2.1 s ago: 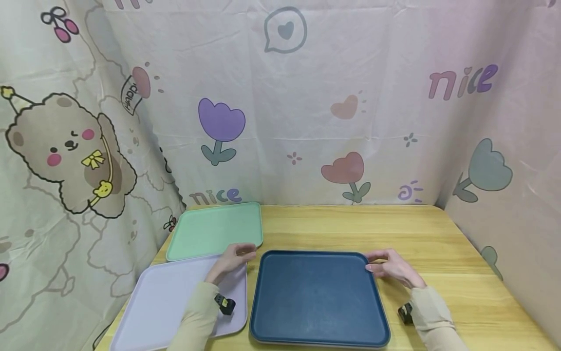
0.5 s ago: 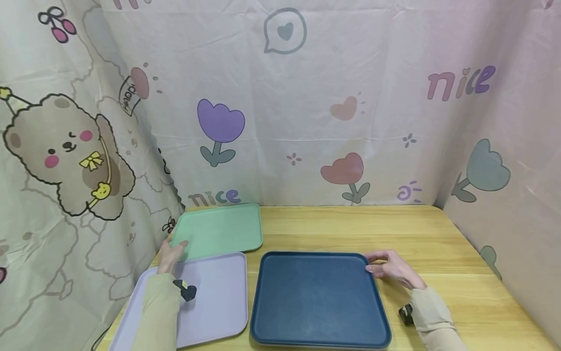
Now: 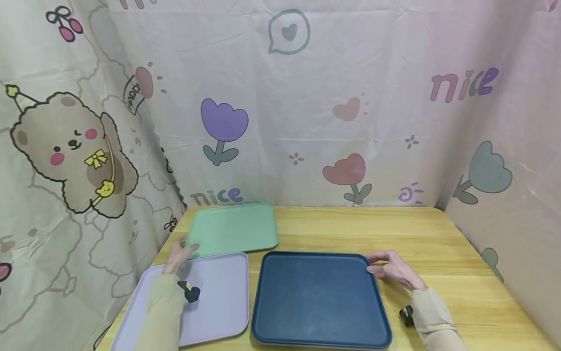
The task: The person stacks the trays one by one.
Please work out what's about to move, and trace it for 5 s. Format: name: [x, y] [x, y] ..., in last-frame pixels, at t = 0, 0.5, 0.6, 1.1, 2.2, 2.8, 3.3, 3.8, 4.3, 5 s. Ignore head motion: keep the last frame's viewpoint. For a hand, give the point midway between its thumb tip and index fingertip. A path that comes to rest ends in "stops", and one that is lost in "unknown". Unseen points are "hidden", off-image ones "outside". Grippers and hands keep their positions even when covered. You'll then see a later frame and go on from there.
mint green tray: [233, 229] [260, 228] [267, 227] [293, 226] [310, 226] stops
left hand: [181, 242] [208, 239] [214, 238] [240, 237] [257, 230] [259, 230] [261, 231] [259, 235] stops
right hand: [363, 269] [363, 268] [363, 268] [363, 268] [355, 232] [349, 228] [348, 228] [353, 230] stops

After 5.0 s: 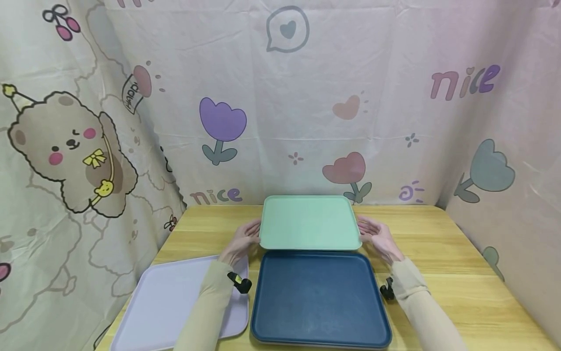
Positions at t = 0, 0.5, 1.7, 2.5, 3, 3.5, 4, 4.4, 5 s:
mint green tray: [309, 222] [311, 227] [316, 256] [318, 270] [317, 270] [318, 275] [318, 279] [318, 287] [318, 290]
left hand: [255, 232] [254, 239] [254, 265] [248, 257] [259, 248] [259, 251] [261, 249] [259, 253] [259, 255]
right hand: [356, 230] [359, 236] [368, 263] [371, 262] [359, 247] [360, 253] [359, 252] [359, 257] [359, 258]

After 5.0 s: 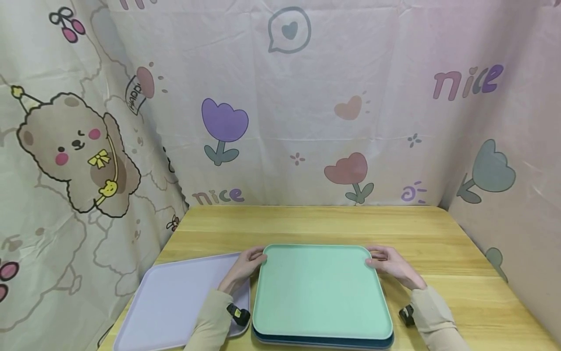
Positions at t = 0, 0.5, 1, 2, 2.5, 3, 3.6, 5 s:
lavender tray: [187, 299] [187, 299] [187, 299] [187, 299] [187, 299] [187, 299] [190, 297] [200, 281]
left hand: [261, 254] [262, 258] [263, 262] [261, 259] [241, 259] [238, 261] [237, 257] [176, 267]

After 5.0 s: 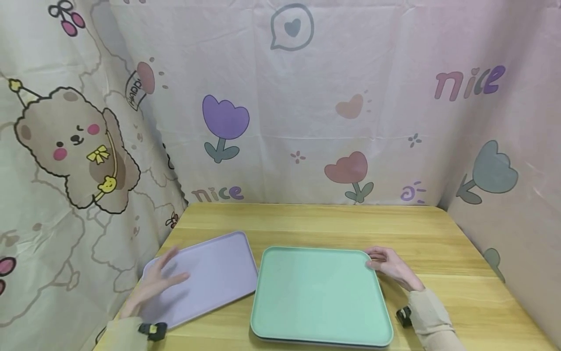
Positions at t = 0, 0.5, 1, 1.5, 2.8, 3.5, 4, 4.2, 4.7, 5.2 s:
lavender tray: [199, 279] [201, 279] [201, 278] [207, 265] [221, 240] [262, 228] [288, 226] [297, 225] [309, 226] [309, 225]
left hand: [175, 264] [160, 290] [167, 292] [166, 282] [176, 263] [220, 247] [237, 237] [244, 234] [255, 231] [253, 229]
right hand: [361, 262] [361, 262] [361, 262] [361, 262] [361, 262] [361, 261] [361, 262] [361, 262] [361, 262] [359, 243]

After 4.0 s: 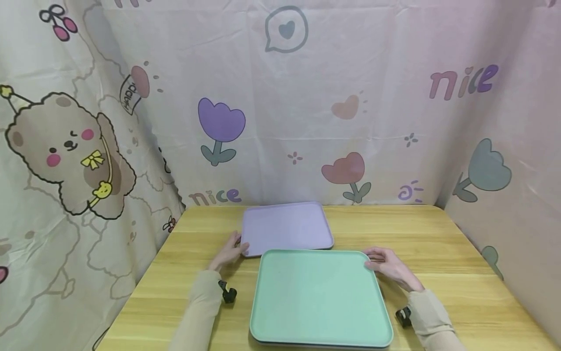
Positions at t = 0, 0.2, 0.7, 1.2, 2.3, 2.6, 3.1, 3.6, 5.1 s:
lavender tray: [286, 228] [295, 227] [307, 227] [307, 227] [308, 227] [307, 227] [310, 226] [309, 225] [312, 231]
left hand: [235, 240] [242, 236] [253, 233] [251, 231] [254, 229] [254, 230] [254, 231] [254, 230] [249, 235]
right hand: [360, 262] [360, 262] [360, 262] [358, 243] [348, 227] [348, 227] [352, 231] [352, 230] [359, 235]

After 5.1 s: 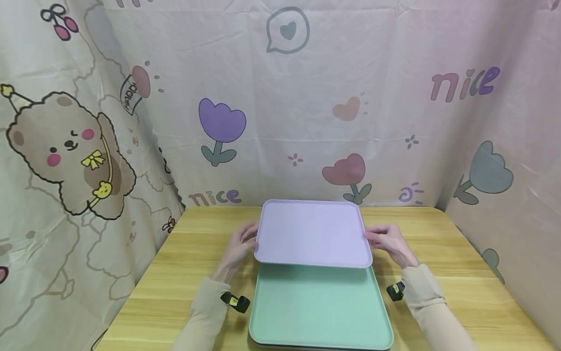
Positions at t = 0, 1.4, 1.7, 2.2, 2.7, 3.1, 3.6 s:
lavender tray: [312, 232] [318, 286] [319, 287] [319, 289] [319, 294] [319, 296] hidden
left hand: [249, 236] [249, 274] [255, 264] [260, 256] [258, 261] [259, 262] unknown
right hand: [360, 236] [371, 286] [367, 270] [361, 263] stops

